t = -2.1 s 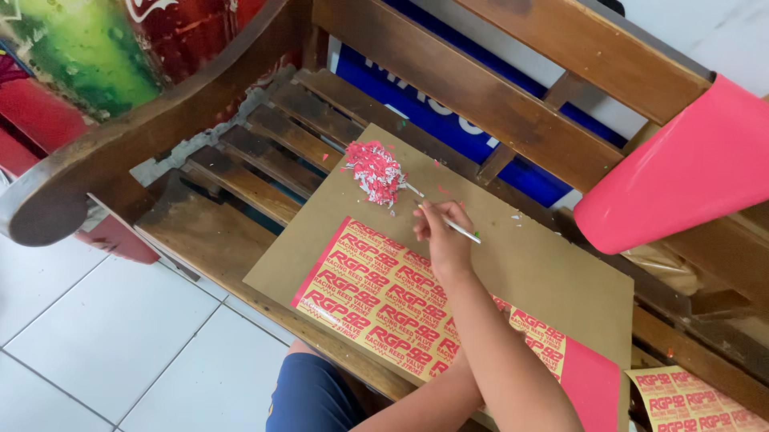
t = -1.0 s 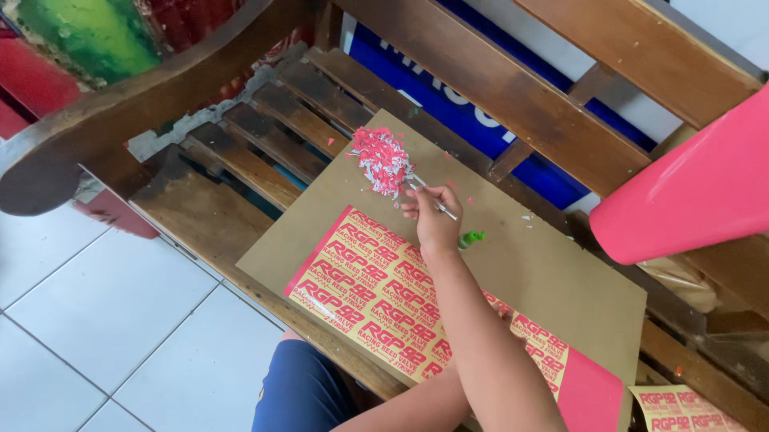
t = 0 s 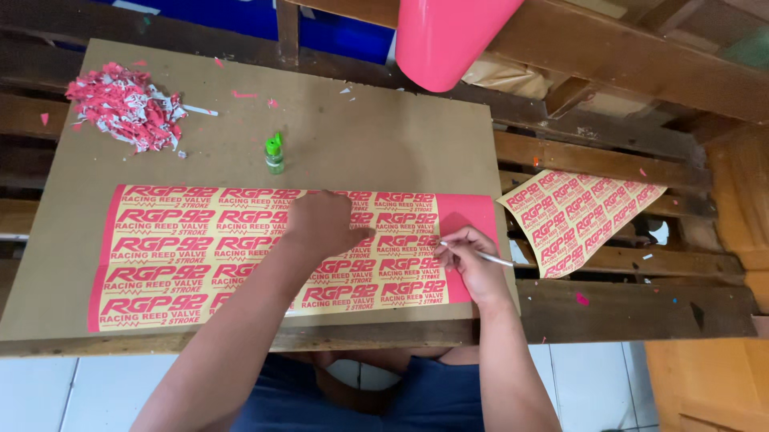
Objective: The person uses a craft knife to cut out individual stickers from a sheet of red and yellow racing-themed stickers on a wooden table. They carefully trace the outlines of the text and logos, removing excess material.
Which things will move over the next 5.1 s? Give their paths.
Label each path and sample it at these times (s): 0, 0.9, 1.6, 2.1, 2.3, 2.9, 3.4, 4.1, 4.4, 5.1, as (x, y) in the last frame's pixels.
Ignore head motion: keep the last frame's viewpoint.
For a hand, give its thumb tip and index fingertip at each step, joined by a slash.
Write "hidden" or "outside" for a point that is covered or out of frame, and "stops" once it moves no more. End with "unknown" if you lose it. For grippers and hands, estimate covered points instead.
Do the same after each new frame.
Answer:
silver craft knife: (478, 253) (455, 261) (452, 261) (467, 261) (479, 269) (460, 254) (459, 252) (459, 252) (466, 255) (202, 117)
left hand: (368, 233)/(338, 224) (357, 221)/(335, 228) (355, 220)/(336, 228) (355, 220)/(334, 226) (356, 217)/(337, 221) (360, 223)/(337, 216) (357, 222)/(337, 216) (357, 221)/(336, 216) (356, 222)/(335, 216) (346, 178)/(364, 168)
right hand: (446, 245)/(442, 239) (428, 253)/(428, 256) (428, 251)/(428, 253) (432, 249)/(438, 252) (444, 246)/(447, 249) (429, 241)/(431, 244) (428, 244)/(429, 245) (428, 240)/(430, 242) (432, 241)/(436, 242) (158, 123)/(171, 134)

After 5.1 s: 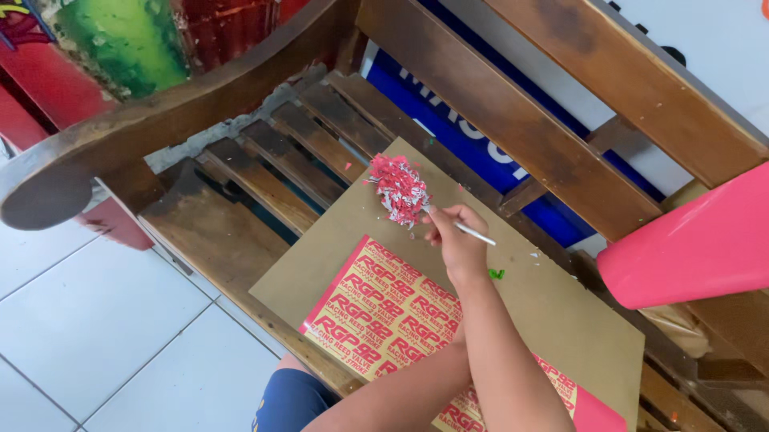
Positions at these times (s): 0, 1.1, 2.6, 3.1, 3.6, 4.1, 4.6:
silver craft knife: (464, 227) outside outside outside outside outside outside
left hand: (479, 308)/(497, 309) (519, 370)/(492, 347) (515, 380)/(492, 346) stops
right hand: (432, 213)/(434, 224) outside (534, 418)/(539, 423) (532, 419)/(537, 422) (532, 414)/(537, 419) (534, 418)/(540, 423) (542, 421)/(548, 427)

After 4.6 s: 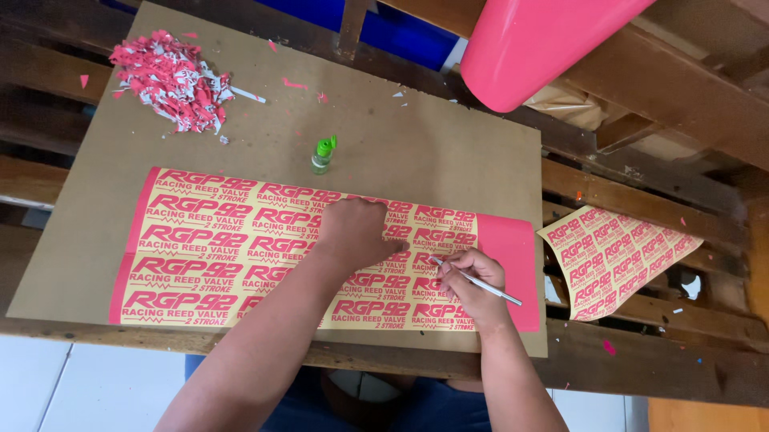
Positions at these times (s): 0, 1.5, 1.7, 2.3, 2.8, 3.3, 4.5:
silver craft knife: (479, 282) (236, 103) (298, 137) (519, 286) (470, 263) stops
left hand: (404, 249)/(374, 222) (367, 177)/(390, 172) (397, 227)/(400, 222) (405, 239)/(375, 221) (397, 244)/(367, 235) stops
right hand: (445, 269)/(451, 273) (197, 94)/(204, 100) (244, 121)/(250, 120) (485, 259)/(485, 258) (435, 248)/(440, 246) (433, 245)/(439, 250) (434, 251)/(441, 254)

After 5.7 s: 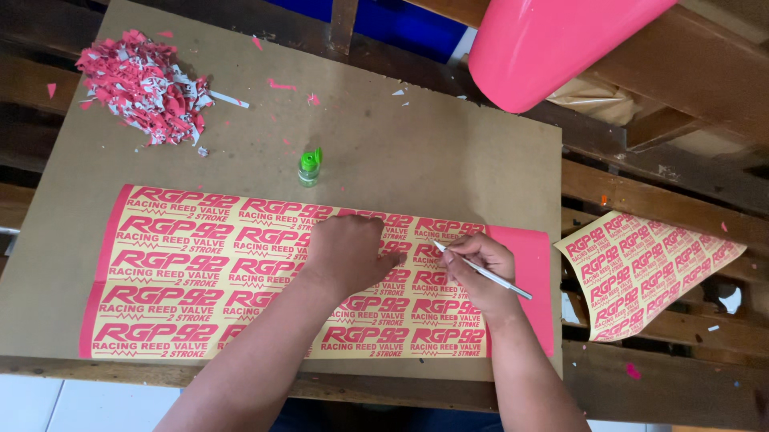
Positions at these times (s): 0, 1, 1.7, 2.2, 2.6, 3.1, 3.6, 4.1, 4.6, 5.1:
silver craft knife: (484, 271) (252, 108) (563, 314) (550, 312) (500, 269) (548, 295) (495, 284) (500, 292) stops
left hand: (398, 263)/(368, 243) (418, 238)/(419, 221) (398, 254)/(373, 238) (395, 255)/(365, 245) (395, 253)/(366, 244) (395, 254)/(367, 242) (396, 256)/(368, 243) stops
right hand: (447, 259)/(453, 256) (203, 105)/(217, 118) (525, 281)/(527, 281) (514, 268)/(504, 272) (471, 246)/(496, 248) (527, 253)/(511, 251) (469, 254)/(473, 263) (457, 275)/(466, 281) (460, 279)/(470, 287) (463, 276)/(472, 287)

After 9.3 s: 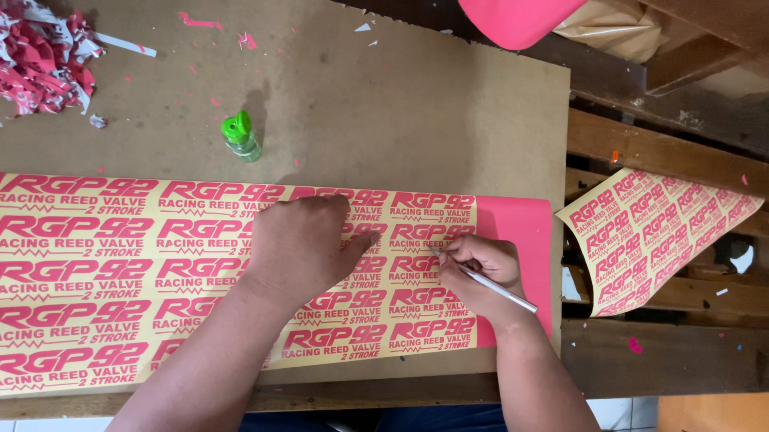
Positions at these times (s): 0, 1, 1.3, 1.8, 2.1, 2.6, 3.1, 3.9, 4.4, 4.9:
silver craft knife: (487, 281) (457, 246) (469, 229) (485, 222) (549, 218) (503, 249) (538, 284) (523, 300) (467, 239) (468, 235)
left hand: (362, 238)/(330, 224) (366, 233)/(335, 210) (370, 231)/(331, 209) (313, 241)/(282, 226) (323, 367)/(297, 302) (321, 361)/(304, 310) (322, 365)/(303, 311) (379, 231)/(346, 214) stops
right hand: (441, 255)/(451, 268) (419, 231)/(452, 224) (431, 219)/(460, 213) (447, 204)/(466, 208) (594, 210)/(549, 215) (466, 233)/(490, 221) (527, 234)/(493, 226) (479, 235)/(482, 222) (430, 219)/(430, 229) (433, 217)/(434, 231)

